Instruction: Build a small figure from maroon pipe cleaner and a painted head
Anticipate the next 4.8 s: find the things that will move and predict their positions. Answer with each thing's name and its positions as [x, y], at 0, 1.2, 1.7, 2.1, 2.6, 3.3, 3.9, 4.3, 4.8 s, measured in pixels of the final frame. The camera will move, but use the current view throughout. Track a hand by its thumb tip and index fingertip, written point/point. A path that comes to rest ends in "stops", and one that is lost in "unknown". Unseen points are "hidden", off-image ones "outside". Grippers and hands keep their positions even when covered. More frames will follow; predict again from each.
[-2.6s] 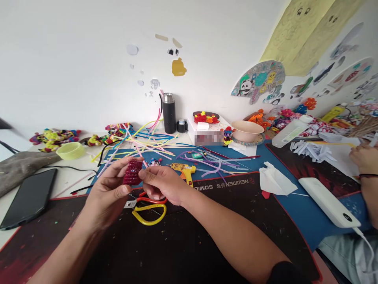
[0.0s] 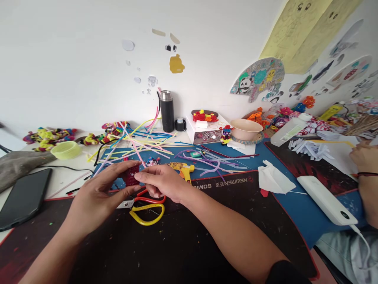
maroon pipe cleaner figure body: [132, 175] [137, 168] [132, 169] [135, 177] [138, 182] [139, 180] [129, 170] stops
left hand: [140, 185]/[138, 163] [142, 177]/[139, 171] [129, 167]/[128, 166] [135, 170]/[135, 169] [140, 174]/[138, 175] [140, 173]/[138, 173] [130, 165]/[127, 164] [132, 167]/[126, 165] [131, 166]/[124, 163]
right hand: [125, 176]/[139, 182] [132, 166]/[149, 179] [135, 166]/[142, 173] [138, 170]/[138, 169] [139, 173]/[137, 174] [139, 171]/[138, 173] [148, 184]/[155, 188] [181, 176]/[192, 180] [182, 175]/[190, 183]

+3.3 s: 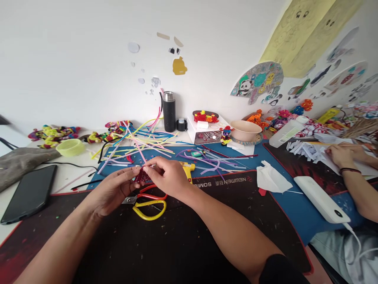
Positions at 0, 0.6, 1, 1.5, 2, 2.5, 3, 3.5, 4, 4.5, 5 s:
maroon pipe cleaner figure body: [142, 177] [133, 167] [134, 167] [133, 166] [135, 166] [133, 164] [130, 163] [131, 162] [134, 163] stops
yellow hot glue gun: [187, 169] [187, 169] [185, 171] [186, 170] [178, 163] [163, 147] [167, 151] [161, 155] [159, 159] stops
left hand: [144, 170]/[142, 170] [134, 162]/[131, 162] [136, 164]/[130, 162] [135, 163]/[128, 160] [134, 163]/[130, 160] [128, 162]/[127, 159] [126, 162]/[125, 159] [125, 160]/[125, 158] [129, 161]/[128, 158] stops
right hand: [143, 168]/[142, 170] [152, 181]/[157, 185] [182, 174]/[193, 178] [183, 173]/[191, 181] [176, 166]/[180, 172] [159, 153]/[162, 161] [163, 148]/[158, 159] [152, 159]/[156, 172] [148, 165]/[159, 179] stops

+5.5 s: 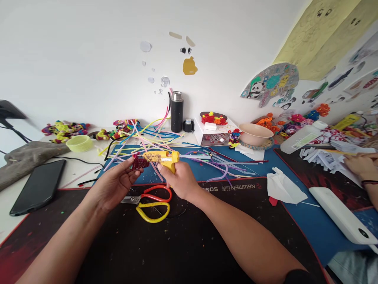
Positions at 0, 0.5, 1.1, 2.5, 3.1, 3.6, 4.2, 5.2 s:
maroon pipe cleaner figure body: [140, 163] [140, 163] [141, 163] [139, 163] [141, 164] [142, 163] [143, 164] [147, 167]
yellow hot glue gun: [167, 159] [168, 158] [168, 157] [165, 161] [178, 159] [189, 169] [186, 175] [194, 178]
left hand: [134, 160]/[137, 157] [134, 161]/[137, 157] [134, 161]/[137, 158] [136, 161]/[137, 156] [137, 159]/[134, 156] [137, 162]/[136, 157] [141, 161]/[138, 158] [141, 165]/[142, 163]
right hand: [156, 164]/[164, 178] [157, 164]/[166, 179] [157, 162]/[166, 177] [155, 168]/[165, 178] [167, 155]/[169, 169] [188, 159]/[181, 177] [184, 167]/[181, 186] [149, 172]/[156, 162]

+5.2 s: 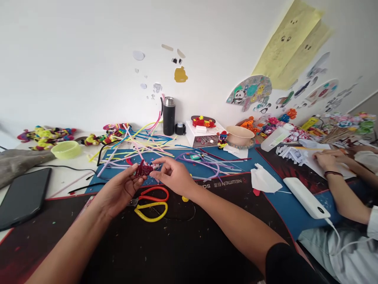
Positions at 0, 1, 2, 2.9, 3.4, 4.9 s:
left hand: [137, 168]/[140, 166] [139, 169]/[145, 166] [141, 167]/[145, 164] [150, 170]/[145, 167] [151, 170]/[146, 164] [151, 168]/[143, 159]
right hand: [147, 174]/[152, 165] [139, 180]/[141, 162] [142, 181]/[141, 167] [145, 180]/[140, 165] [144, 180]/[141, 168] [157, 165]/[166, 164]

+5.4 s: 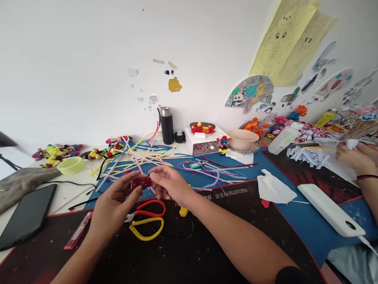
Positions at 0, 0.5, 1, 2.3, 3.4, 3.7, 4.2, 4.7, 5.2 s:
left hand: [146, 187]/[140, 174] [150, 191]/[147, 176] [149, 192]/[144, 175] [147, 188]/[134, 179] [146, 188]/[134, 179] [146, 187]/[134, 178] [146, 188]/[136, 179] [148, 190]/[140, 176] [147, 188]/[138, 177]
right hand: [144, 175]/[150, 174] [139, 181]/[146, 182] [139, 182]/[145, 182] [141, 178]/[150, 185] [142, 179]/[150, 186] [141, 180]/[149, 186] [138, 183]/[147, 185] [140, 179]/[149, 182] [141, 179]/[149, 184]

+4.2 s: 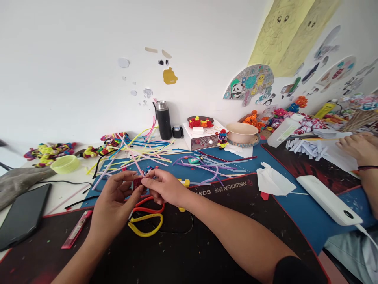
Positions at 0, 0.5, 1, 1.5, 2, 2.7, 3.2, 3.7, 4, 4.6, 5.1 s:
maroon pipe cleaner figure body: [138, 184] [140, 182] [139, 181] [140, 180] [140, 179] [140, 176] [144, 180] [144, 183] [144, 185] [149, 187] [150, 190]
left hand: [143, 185]/[133, 176] [145, 187]/[136, 173] [144, 185]/[135, 174] [144, 185]/[135, 173] [147, 184]/[139, 171] [143, 183]/[135, 175] [145, 179]/[142, 175] [147, 184]/[145, 176] [141, 183]/[145, 170] [151, 185]/[147, 176] [151, 186]/[147, 181]
right hand: [134, 180]/[145, 182] [137, 176]/[147, 179] [138, 176]/[147, 181] [137, 177]/[146, 181] [138, 178]/[147, 177] [139, 172]/[146, 172] [138, 174]/[146, 176] [135, 179]/[140, 181] [139, 173]/[144, 179] [137, 175]/[150, 177] [135, 177]/[150, 179]

